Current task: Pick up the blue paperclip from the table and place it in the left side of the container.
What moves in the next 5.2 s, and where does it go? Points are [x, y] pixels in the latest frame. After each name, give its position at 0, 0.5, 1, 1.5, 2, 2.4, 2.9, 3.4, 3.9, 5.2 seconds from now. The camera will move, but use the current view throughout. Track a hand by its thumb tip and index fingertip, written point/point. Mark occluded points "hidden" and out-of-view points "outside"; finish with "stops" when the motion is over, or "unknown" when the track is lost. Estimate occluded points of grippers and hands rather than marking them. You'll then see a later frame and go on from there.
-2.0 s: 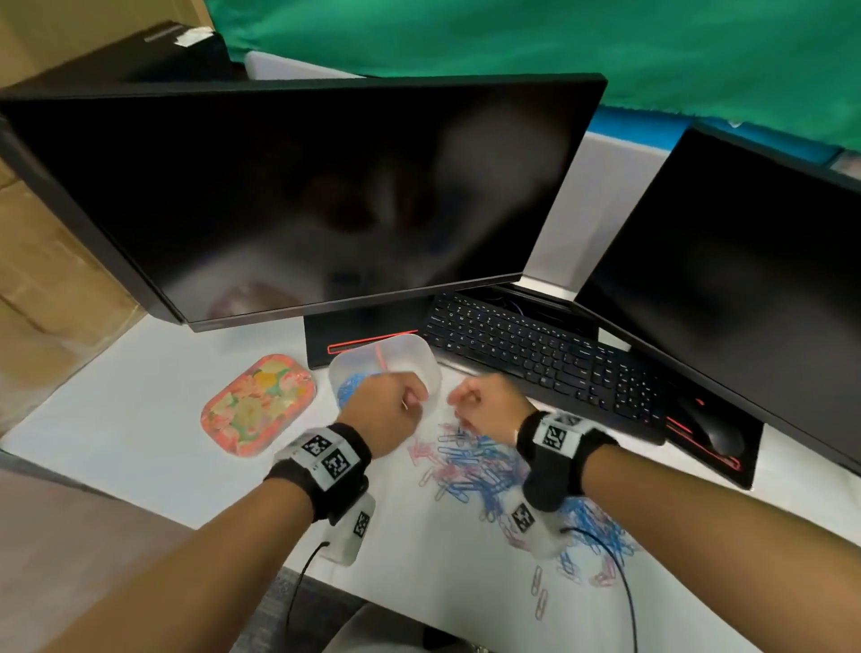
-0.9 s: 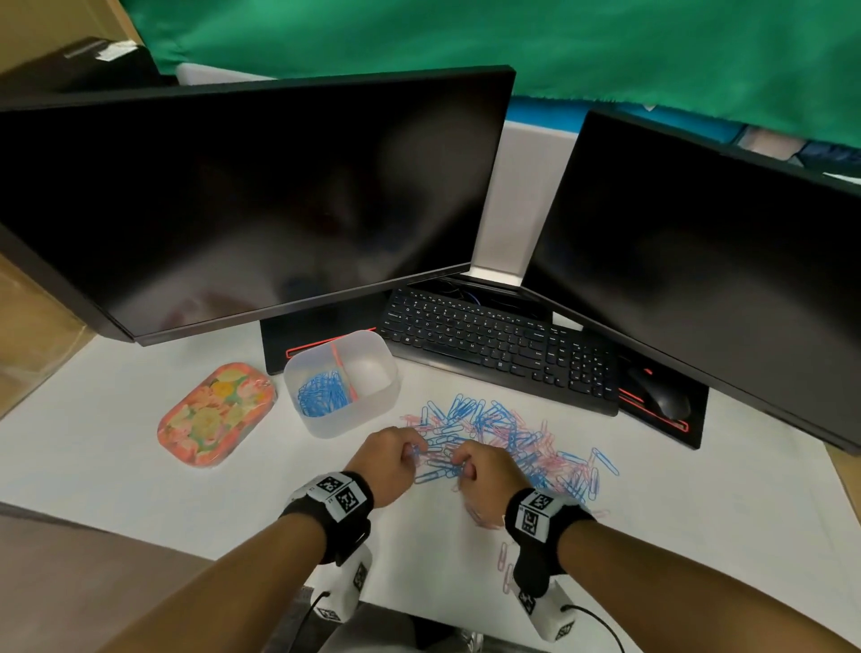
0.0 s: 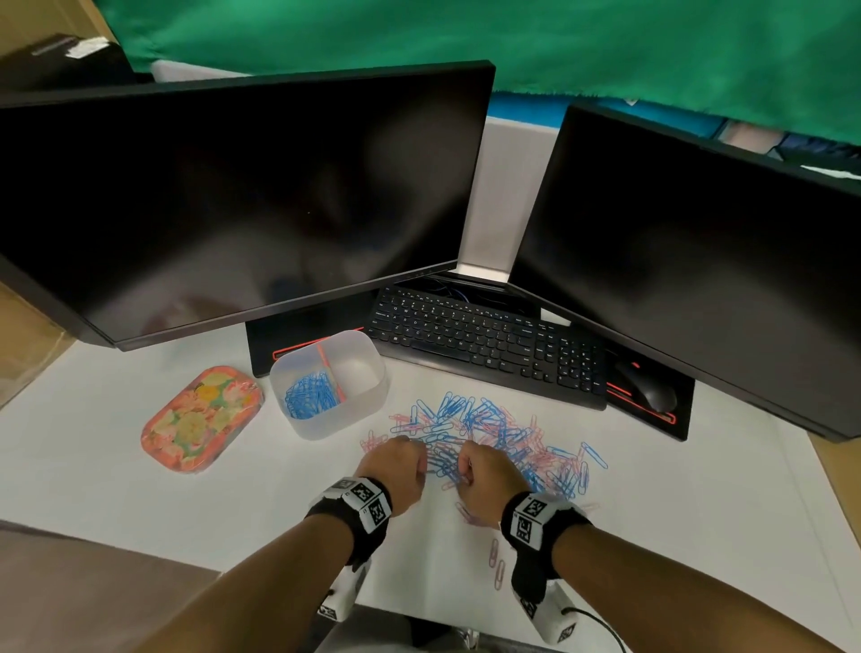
small bunch of blue paperclips: hidden hidden [399, 442] [323, 394] hidden hidden hidden hidden hidden hidden
left hand: [419, 468]/[423, 470] [409, 453]/[421, 455] [407, 452]/[424, 454] [327, 371]/[341, 369] [277, 346]/[277, 343] [312, 365]/[329, 368] [419, 456]/[436, 437] [463, 521]/[500, 487] [458, 506]/[469, 495] [434, 466]/[455, 465]
right hand: [468, 485]/[463, 476] [476, 477]/[464, 477] [469, 452]/[462, 468] [381, 397]/[376, 411] [326, 367]/[322, 375] [363, 362]/[345, 361] [503, 457]/[494, 428] [520, 532]/[518, 508] [530, 533]/[519, 504] [499, 480]/[482, 475]

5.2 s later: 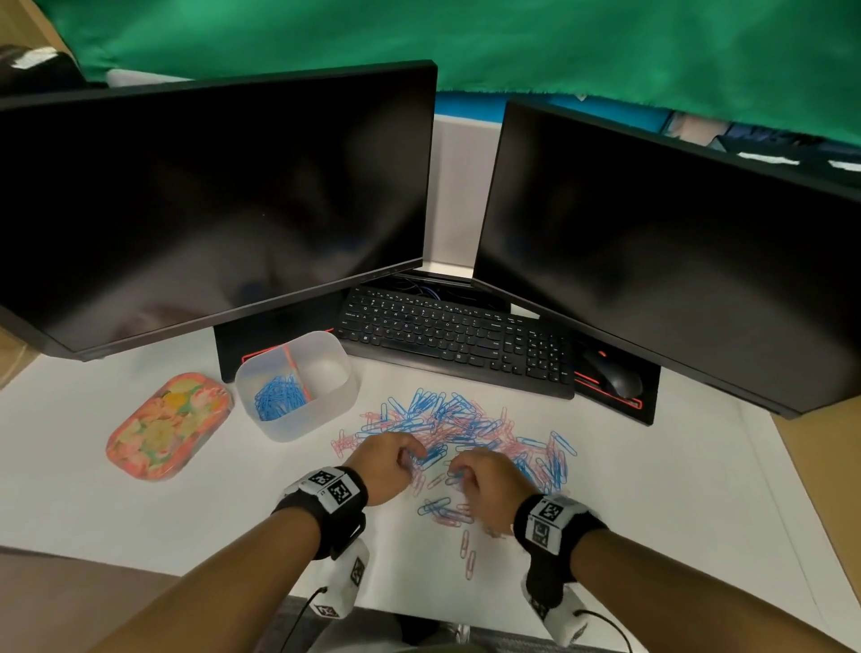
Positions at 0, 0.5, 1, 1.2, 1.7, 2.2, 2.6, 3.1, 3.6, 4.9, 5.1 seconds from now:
small bunch of blue paperclips: hidden hidden hidden hidden [358, 431] [263, 390] hidden hidden hidden hidden hidden
left hand: [402, 462]/[424, 459] [422, 465]/[428, 475] [431, 490]/[432, 492] [429, 488]/[434, 487] [362, 424]/[384, 416] [256, 349]/[270, 362] [240, 332]/[246, 331] [361, 392]/[380, 393] [393, 484]/[412, 443] [378, 439]/[378, 436] [369, 424]/[377, 428]
right hand: [467, 472]/[451, 468] [502, 491]/[515, 497] [503, 515]/[493, 506] [506, 510]/[489, 502] [447, 448]/[448, 468] [325, 376]/[314, 383] [287, 359]/[274, 362] [438, 392]/[425, 397] [534, 500]/[533, 455] [580, 466]/[571, 458] [571, 466]/[567, 461]

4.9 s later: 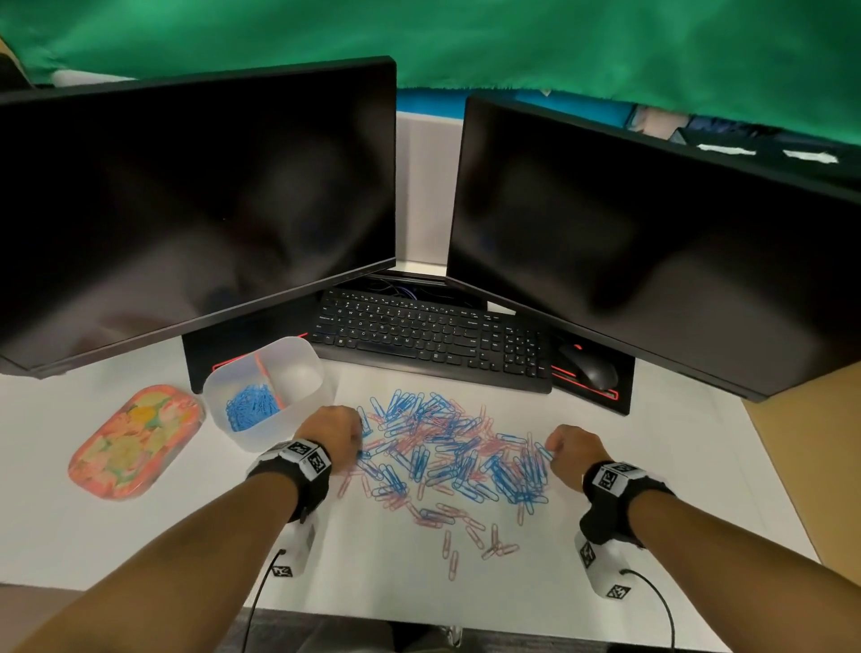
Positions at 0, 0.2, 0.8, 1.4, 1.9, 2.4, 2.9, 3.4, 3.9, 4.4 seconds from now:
small bunch of blue paperclips: hidden hidden hidden hidden hidden [342, 420] [259, 390] hidden hidden hidden
small bunch of blue paperclips: hidden hidden [569, 462] [565, 460] [561, 457] [507, 449] [366, 415] hidden hidden hidden
left hand: [357, 444]/[356, 440] [346, 429]/[355, 433] [355, 443]/[365, 434] [354, 450]/[360, 448] [356, 435]/[366, 438] [371, 421]/[372, 427] [261, 375]/[283, 385] [224, 373]/[231, 390] [238, 379]/[238, 384] [345, 410]/[359, 416]
right hand: [559, 460]/[551, 452] [550, 460]/[547, 456] [562, 451]/[551, 455] [553, 476]/[547, 461] [548, 460]/[537, 466] [498, 432]/[497, 450] [350, 398]/[342, 408] [261, 369]/[248, 380] [305, 358]/[294, 351] [469, 436]/[457, 443]

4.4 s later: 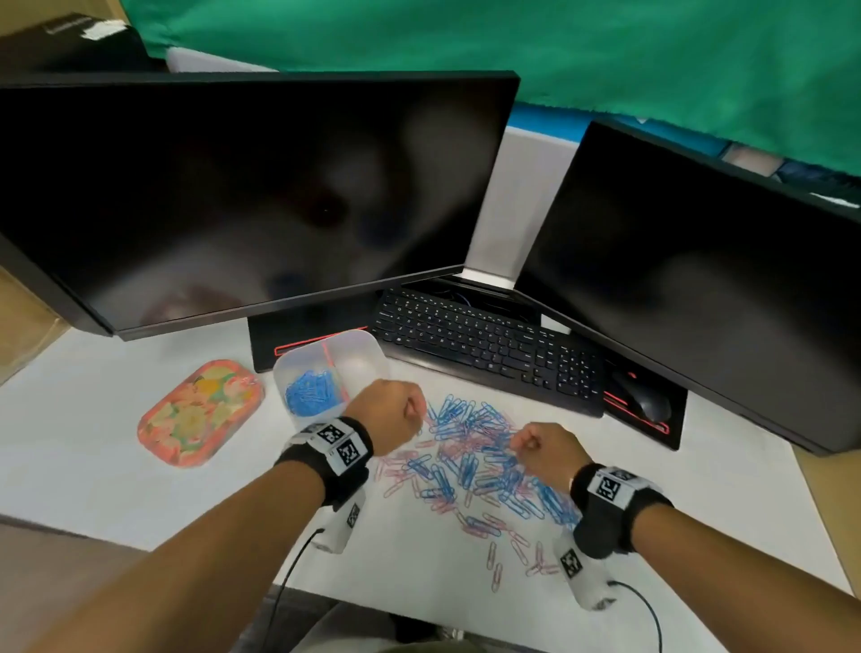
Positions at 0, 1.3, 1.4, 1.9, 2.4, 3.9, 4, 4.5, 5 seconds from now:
left hand: [409, 409]/[421, 416] [393, 434]/[399, 433] [382, 428]/[397, 417] [379, 432]/[397, 421] [410, 409]/[406, 400] [426, 425]/[438, 428] [438, 425]/[440, 432] [439, 474]/[441, 471] [434, 467]/[442, 474]
right hand: [524, 450]/[512, 456] [443, 452]/[429, 455] [430, 445]/[419, 445] [433, 449]/[416, 439] [494, 442]/[488, 454] [499, 443]/[493, 450] [497, 445]/[494, 455] [480, 464]/[472, 470] [495, 466]/[479, 469]

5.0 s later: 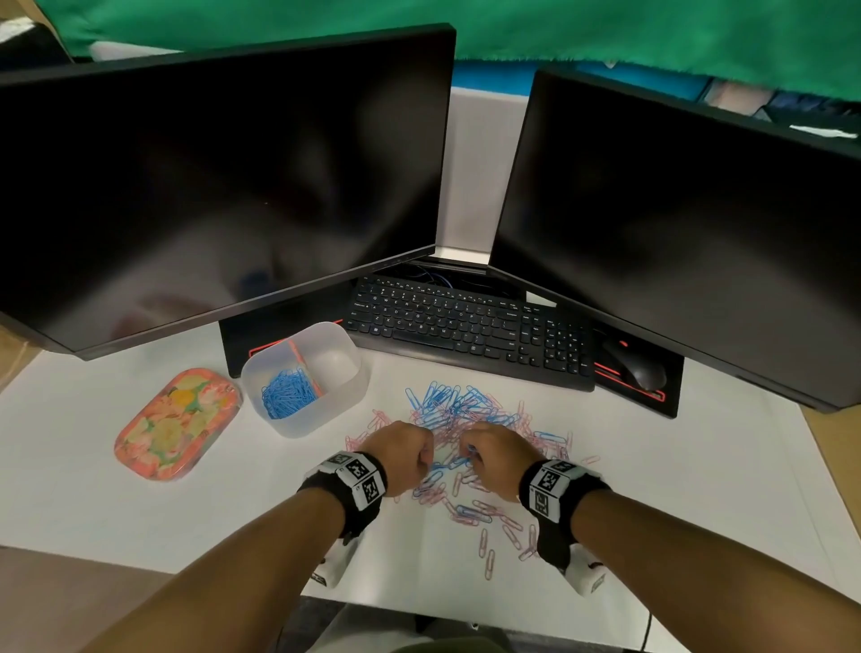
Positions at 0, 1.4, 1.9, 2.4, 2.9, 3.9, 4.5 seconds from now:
small bunch of blue paperclips: hidden [437, 450] [326, 383] hidden hidden hidden hidden
left hand: [420, 458]/[429, 465] [290, 344]/[293, 354] [268, 348]/[262, 345] [313, 387]/[330, 393] [427, 458]/[431, 452] [417, 446]/[430, 445] [430, 465]/[431, 465]
right hand: [482, 453]/[467, 457] [415, 435]/[414, 444] [309, 372]/[300, 374] [358, 362]/[347, 352] [505, 429]/[489, 434] [478, 459]/[461, 458] [503, 429]/[484, 423]

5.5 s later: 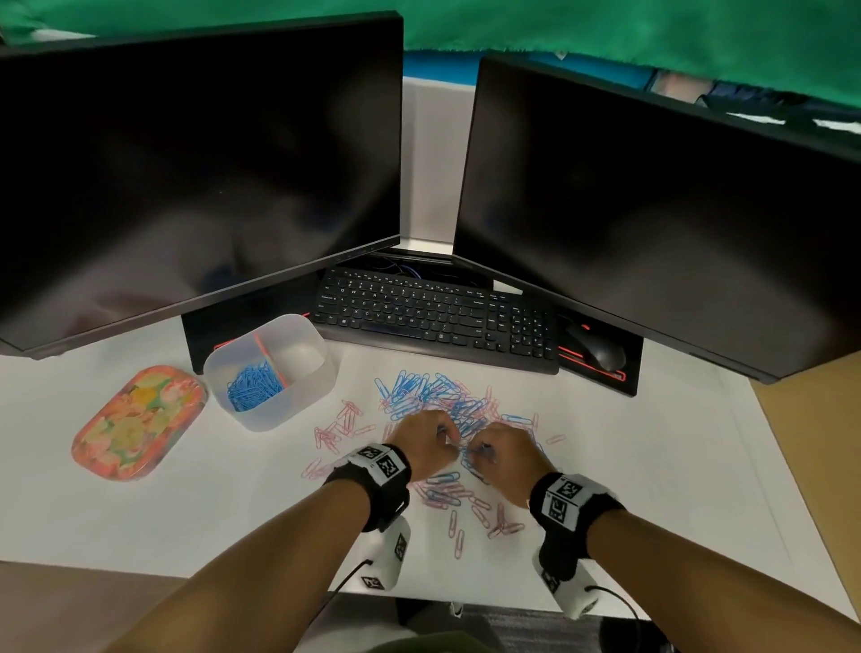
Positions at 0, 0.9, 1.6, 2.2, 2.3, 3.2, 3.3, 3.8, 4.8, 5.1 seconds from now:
small bunch of blue paperclips: [443, 434] [407, 410] [235, 376] hidden hidden hidden hidden hidden hidden hidden
left hand: [452, 446]/[457, 442] [403, 379]/[438, 390] [232, 350]/[241, 344] [390, 399]/[402, 403] [421, 428]/[432, 434] [419, 440]/[436, 438] [412, 444]/[436, 438] [444, 476]/[450, 474] [431, 462]/[435, 439] [437, 485]/[437, 483]
right hand: [473, 453]/[471, 456] [418, 399]/[410, 389] [450, 389]/[441, 387] [499, 458]/[489, 465] [493, 467]/[485, 472] [492, 453]/[474, 444] [495, 448]/[475, 448] [504, 432]/[502, 445] [531, 467]/[530, 470] [506, 456]/[508, 455]

